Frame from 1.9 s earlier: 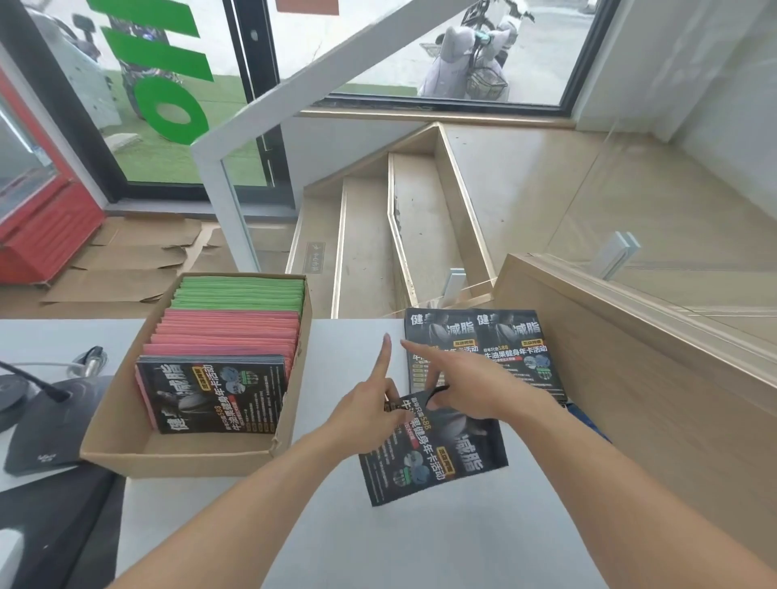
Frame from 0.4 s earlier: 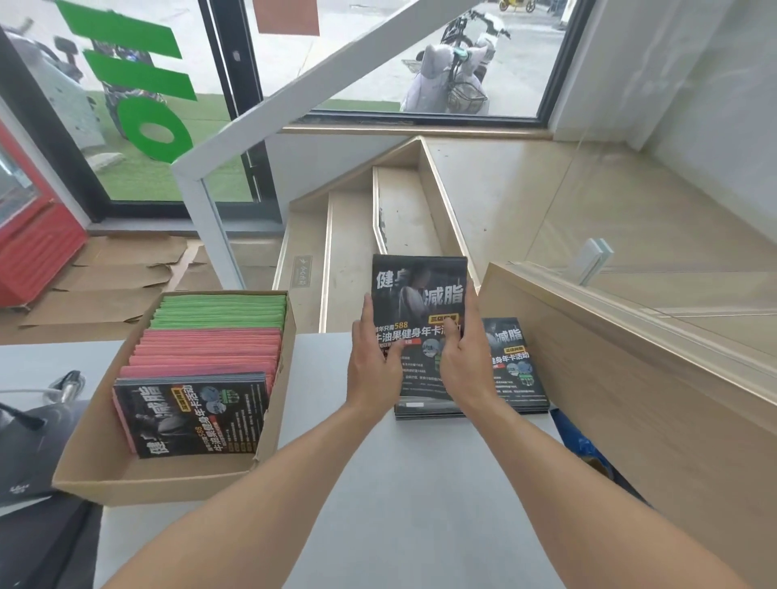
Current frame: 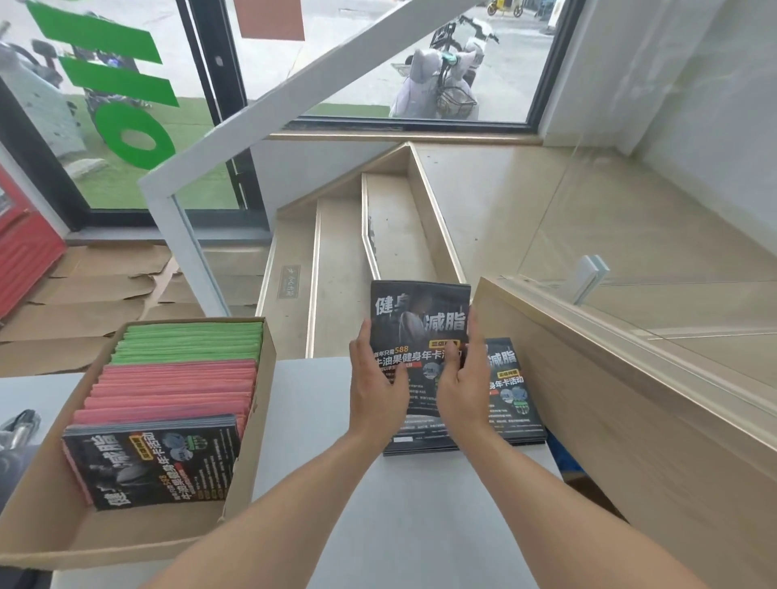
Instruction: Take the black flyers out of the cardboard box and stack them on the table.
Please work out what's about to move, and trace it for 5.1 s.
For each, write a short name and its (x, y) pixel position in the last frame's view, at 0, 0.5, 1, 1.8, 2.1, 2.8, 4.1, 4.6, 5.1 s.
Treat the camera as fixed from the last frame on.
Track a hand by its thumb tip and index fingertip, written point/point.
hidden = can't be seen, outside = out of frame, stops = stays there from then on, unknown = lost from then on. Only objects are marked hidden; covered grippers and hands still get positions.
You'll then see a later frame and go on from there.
bunch of black flyers: (419, 347) (414, 379) (416, 374) (447, 391) (485, 385) (492, 389) stops
left hand: (401, 364)/(370, 317) (396, 381)/(358, 333) (388, 374)/(360, 324) (418, 389)/(393, 342) (470, 378)/(437, 347) (428, 484)/(424, 379) (504, 437)/(493, 388) (507, 438)/(493, 384) (517, 445)/(500, 384)
right hand: (450, 342)/(468, 305) (452, 355)/(470, 319) (451, 358)/(470, 323) (472, 376)/(477, 330) (510, 371)/(515, 328) (445, 367)/(462, 328) (468, 342)/(465, 338) (464, 340)/(466, 340) (464, 341)/(469, 331)

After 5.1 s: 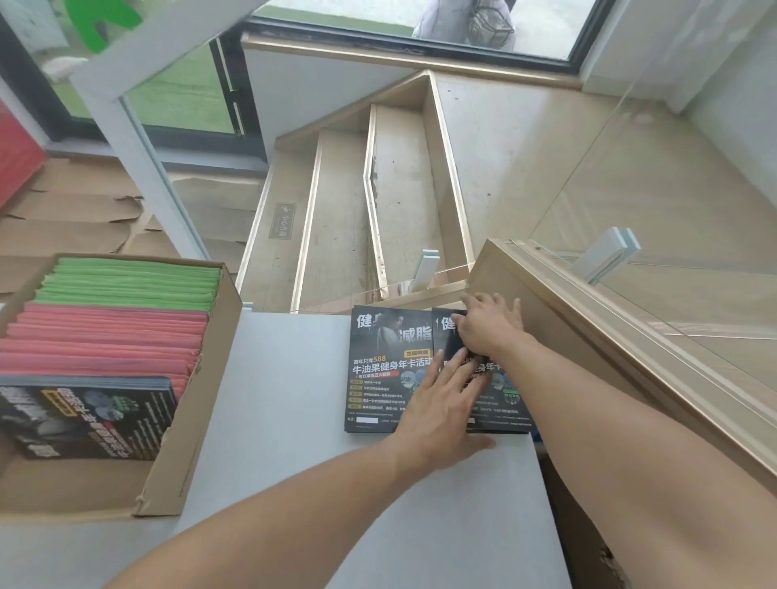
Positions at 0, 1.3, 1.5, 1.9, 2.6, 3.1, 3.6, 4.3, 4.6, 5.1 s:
bunch of black flyers: (80, 419) (77, 427) (73, 427) (76, 426) (187, 449) (332, 488) (351, 485) (384, 373) (394, 364) (394, 366)
left hand: (497, 437)/(489, 368) (31, 475)/outside (28, 475)/outside (30, 473)/outside (109, 442)/(91, 405) (292, 466)/(231, 423) (301, 470)/(250, 418) (348, 336)/(332, 286) (371, 326)/(350, 283) (377, 433)/(361, 341)
right hand: (457, 314)/(464, 302) (118, 445)/(93, 382) (116, 449)/(90, 388) (123, 451)/(103, 406) (249, 476)/(236, 452) (379, 468)/(422, 419) (402, 475)/(444, 432) (422, 337)/(435, 298) (430, 335)/(441, 305) (416, 325)/(397, 304)

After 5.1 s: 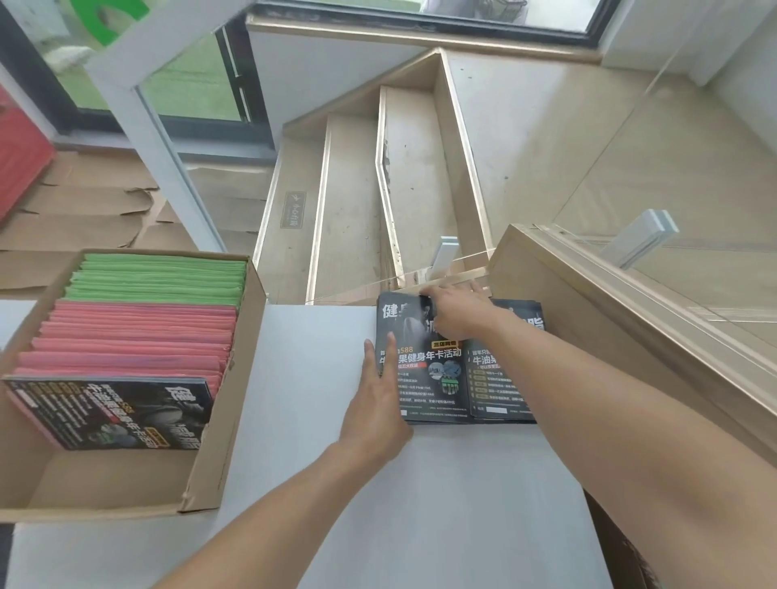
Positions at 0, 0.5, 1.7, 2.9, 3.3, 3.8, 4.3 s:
left hand: (407, 424)/(389, 333) (394, 411)/(392, 330) (498, 417)/(470, 341) (489, 421)/(471, 346) (500, 425)/(482, 346) (155, 402)/(138, 367) (106, 447)/(28, 392)
right hand: (442, 315)/(422, 293) (446, 309)/(426, 282) (504, 297)/(497, 305) (500, 300)/(495, 309) (491, 292)/(491, 283) (209, 355)/(193, 320) (147, 427)/(128, 361)

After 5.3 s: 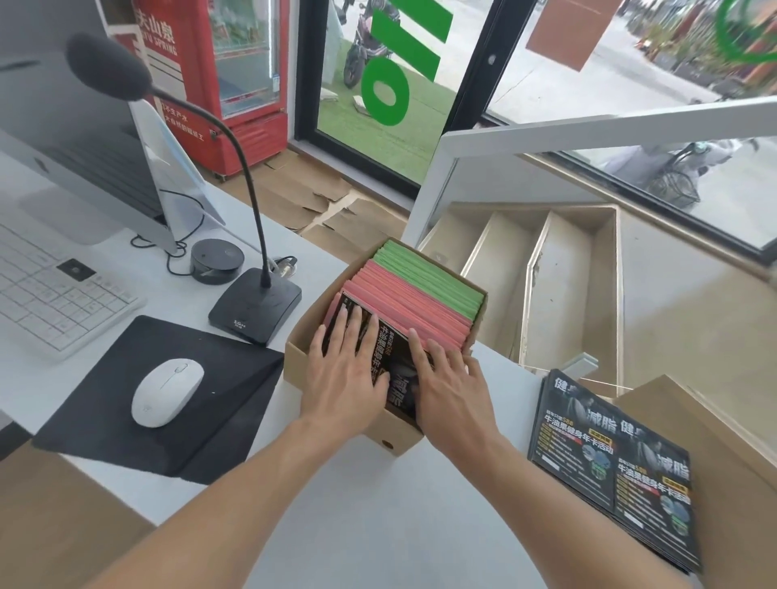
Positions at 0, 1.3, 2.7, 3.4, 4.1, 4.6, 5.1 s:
bunch of black flyers: (379, 359) (573, 498) (599, 503) (583, 435) stops
left hand: (390, 365)/(370, 309) (562, 442)/(558, 402) (576, 444)/(603, 437) (557, 407)/(563, 382) (541, 470)/(548, 399) (543, 456)/(545, 394) (570, 488)/(543, 393)
right hand: (421, 382)/(419, 327) (613, 488)/(614, 481) (641, 492)/(649, 462) (627, 413)/(618, 391) (586, 398)/(573, 374) (575, 390)/(561, 364) (602, 396)/(605, 385)

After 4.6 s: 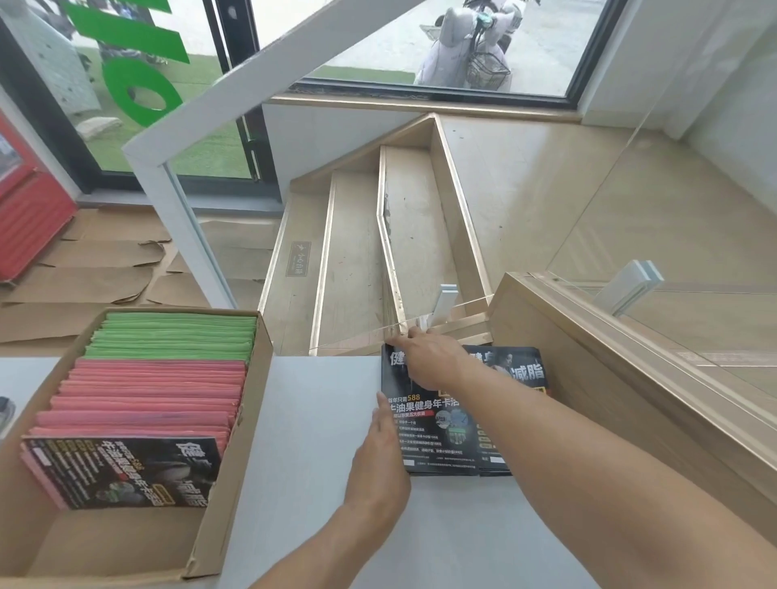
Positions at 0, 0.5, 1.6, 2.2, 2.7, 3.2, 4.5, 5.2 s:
left hand: (398, 451)/(373, 386) (432, 472)/(373, 383) (435, 456)/(386, 377) (436, 463)/(387, 377) (474, 476)/(432, 376) (508, 468)/(516, 406) (420, 375)/(377, 361) (436, 394)/(379, 365)
right hand: (409, 357)/(390, 334) (437, 346)/(441, 329) (441, 357)/(443, 356) (474, 346)/(469, 350) (481, 350)/(476, 357) (491, 343)/(492, 357) (509, 337)/(507, 337) (506, 353)/(504, 362)

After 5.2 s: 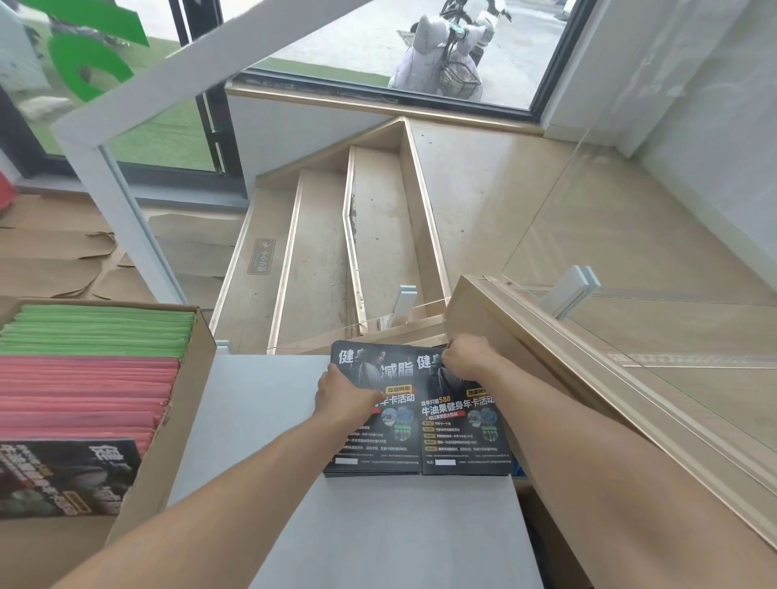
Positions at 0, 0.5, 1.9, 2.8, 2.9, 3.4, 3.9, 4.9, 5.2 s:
bunch of black flyers: (46, 479) (46, 479) (18, 526) (339, 509) (331, 537) (347, 522) (459, 411) stops
left hand: (383, 393)/(328, 364) (361, 381)/(341, 373) outside (271, 524)/(266, 511) (277, 537)/(263, 511) (295, 543)/(310, 521) (373, 379)/(347, 343) (383, 403)/(346, 369) (380, 404)/(359, 379)
right hand: (454, 353)/(453, 361) (422, 346)/(423, 356) (35, 534)/outside (366, 522)/(365, 496) (364, 527)/(364, 505) (374, 527)/(381, 488) (506, 406)/(502, 388) (467, 417)/(476, 373) (466, 418)/(475, 378)

